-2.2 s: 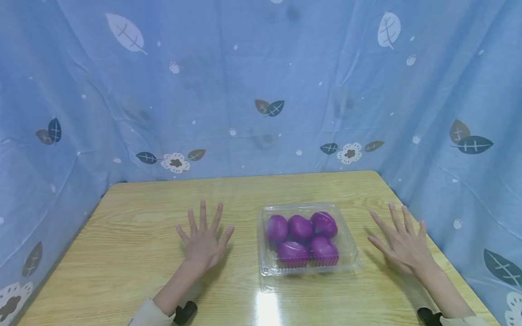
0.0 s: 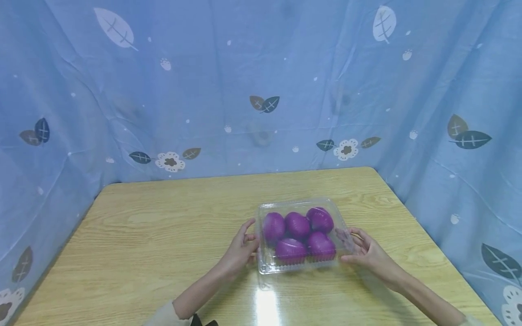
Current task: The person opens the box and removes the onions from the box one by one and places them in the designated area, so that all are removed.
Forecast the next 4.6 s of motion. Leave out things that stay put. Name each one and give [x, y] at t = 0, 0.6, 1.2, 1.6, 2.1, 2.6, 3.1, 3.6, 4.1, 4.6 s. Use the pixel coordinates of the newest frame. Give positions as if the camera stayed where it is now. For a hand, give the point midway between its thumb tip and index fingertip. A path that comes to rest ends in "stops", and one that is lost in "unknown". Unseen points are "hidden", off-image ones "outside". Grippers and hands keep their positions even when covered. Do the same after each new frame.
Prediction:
left hand: [258, 230] [257, 230] [258, 230] [258, 230] [258, 229] [259, 227] [258, 226] [260, 229] [266, 245] [269, 243]
right hand: [347, 244] [350, 249] [357, 249] [357, 255] [356, 254] [356, 254] [358, 245] stops

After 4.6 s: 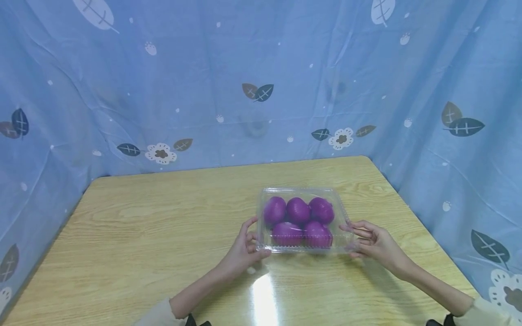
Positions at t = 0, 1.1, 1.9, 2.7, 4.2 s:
clear plastic clamshell box: [303, 222] [307, 220] [307, 217] [321, 227] [326, 226]
left hand: [265, 236] [265, 229] [262, 167] [275, 159] [286, 188]
right hand: [351, 236] [355, 230] [357, 251] [377, 267] [385, 270]

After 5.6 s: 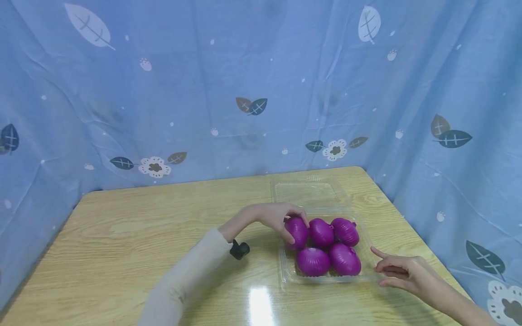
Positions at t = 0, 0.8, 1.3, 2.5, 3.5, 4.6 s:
purple onion: [296, 232] [291, 235] [292, 242] [254, 208] [250, 189] [249, 194]
left hand: [304, 237] [299, 242] [305, 241] [263, 211] [257, 190] [253, 193]

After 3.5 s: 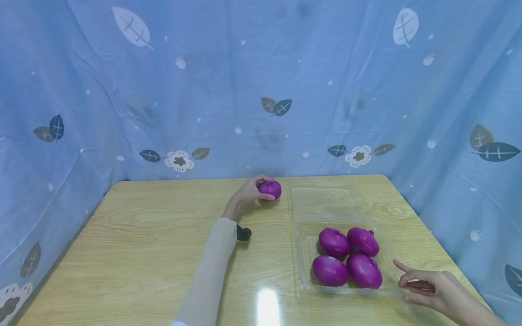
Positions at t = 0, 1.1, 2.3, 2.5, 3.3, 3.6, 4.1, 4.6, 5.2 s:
left hand: [275, 191] [271, 193] [256, 190] [252, 191] [280, 227] [305, 239] [337, 255] [345, 271] [340, 275]

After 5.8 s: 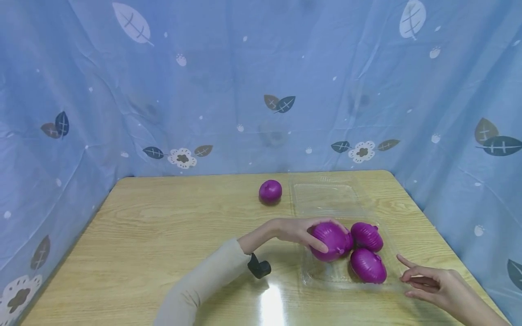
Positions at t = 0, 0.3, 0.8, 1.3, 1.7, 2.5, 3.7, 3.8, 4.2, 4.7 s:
purple onion: [328, 242] [327, 238] [320, 231] [307, 226] [301, 220] [280, 234] [231, 189] stops
left hand: [339, 241] [337, 239] [329, 233] [317, 230] [308, 223] [291, 237] [238, 188] stops

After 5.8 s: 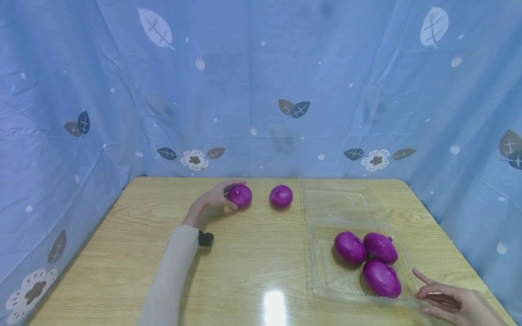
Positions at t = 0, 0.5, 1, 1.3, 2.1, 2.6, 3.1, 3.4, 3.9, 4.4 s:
purple onion: [350, 247] [350, 247] [350, 247] [350, 247] [350, 247] [349, 247] [348, 258] [349, 261] [350, 259] [338, 241]
left hand: [241, 196] [237, 189] [248, 185] [265, 198] [330, 227] [352, 235] [363, 252] [364, 267] [362, 271] [353, 248]

